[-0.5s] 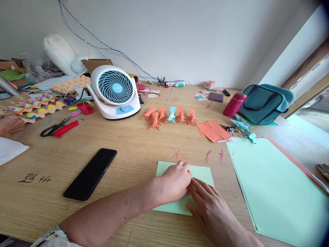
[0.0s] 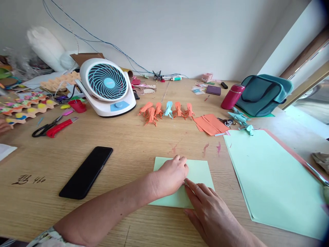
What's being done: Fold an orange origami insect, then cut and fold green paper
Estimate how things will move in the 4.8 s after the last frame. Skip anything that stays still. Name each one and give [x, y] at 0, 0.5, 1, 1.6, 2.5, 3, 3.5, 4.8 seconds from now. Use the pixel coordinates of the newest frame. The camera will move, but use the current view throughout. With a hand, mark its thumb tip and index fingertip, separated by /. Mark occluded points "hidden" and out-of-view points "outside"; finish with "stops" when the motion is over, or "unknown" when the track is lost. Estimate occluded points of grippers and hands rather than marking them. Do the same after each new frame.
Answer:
left hand: [184, 181]/[183, 173] [184, 182]/[184, 173] [188, 191]/[184, 173] [189, 196]/[186, 172] [191, 206]/[186, 174] [190, 206]/[186, 173] [190, 207]/[185, 172] [193, 229]/[196, 198]
right hand: [188, 206]/[183, 189] [184, 224]/[183, 204] [186, 224]/[184, 219] [193, 220]/[188, 201] [197, 228]/[192, 207] [196, 233]/[199, 206] [226, 243]/[223, 212] [190, 171]/[179, 161]

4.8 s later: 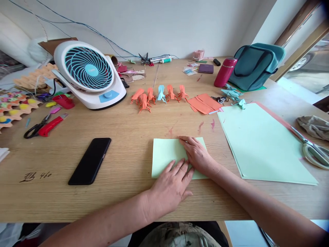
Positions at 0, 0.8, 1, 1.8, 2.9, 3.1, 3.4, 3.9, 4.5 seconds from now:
left hand: [192, 191]/[193, 167] [191, 211]/[191, 173] [187, 213]/[185, 173] [163, 210]/[158, 175] [175, 164]/[180, 144] [178, 160]/[176, 141] [182, 159]/[176, 143] [187, 162]/[181, 143] [190, 170]/[183, 142]

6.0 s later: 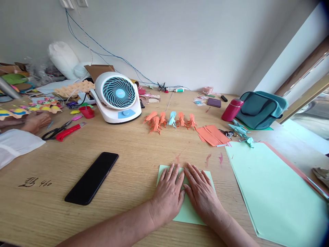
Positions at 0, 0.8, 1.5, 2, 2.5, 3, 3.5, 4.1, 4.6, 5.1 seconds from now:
left hand: [185, 190]/[185, 172] [177, 189]/[175, 169] [183, 197]/[184, 175] [184, 200]/[184, 178] [186, 201]/[183, 177] [183, 200]/[183, 177] stops
right hand: [186, 184]/[183, 170] [197, 182]/[201, 167] [187, 195]/[183, 175] [186, 195]/[182, 176] [185, 194]/[183, 176] stops

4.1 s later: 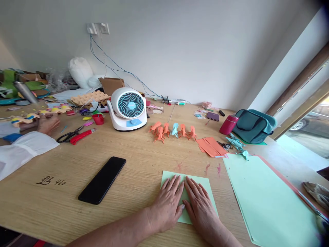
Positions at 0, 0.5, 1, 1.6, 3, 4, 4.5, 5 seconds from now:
right hand: [184, 200]/[183, 183] [185, 199]/[183, 182] [185, 199]/[183, 183] [185, 199]/[182, 183] [185, 199]/[182, 182] [190, 192]/[191, 178] stops

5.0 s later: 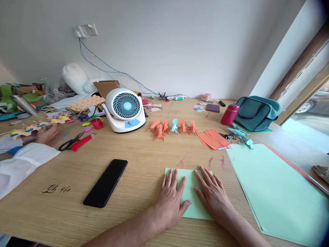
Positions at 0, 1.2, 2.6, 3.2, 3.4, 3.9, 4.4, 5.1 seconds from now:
left hand: [190, 202]/[186, 179] [187, 194]/[183, 175] [188, 195]/[185, 175] [184, 197]/[184, 173] [185, 198]/[184, 173] [188, 197]/[184, 175] [187, 198]/[183, 175] [189, 204]/[186, 176]

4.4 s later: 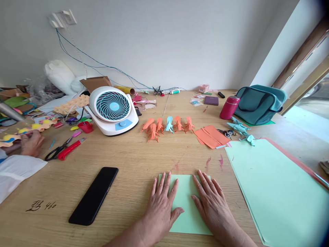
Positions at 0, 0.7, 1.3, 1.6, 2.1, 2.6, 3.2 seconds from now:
left hand: [183, 208]/[178, 181] [185, 214]/[182, 183] [188, 212]/[181, 182] [186, 210]/[180, 182] [186, 212]/[182, 183] [189, 207]/[182, 184] [182, 203]/[186, 181]
right hand: [193, 194]/[193, 177] [194, 196]/[193, 176] [199, 199]/[195, 179] [198, 198]/[195, 178] [195, 196]/[193, 178] [192, 192]/[191, 178] [186, 189]/[181, 173]

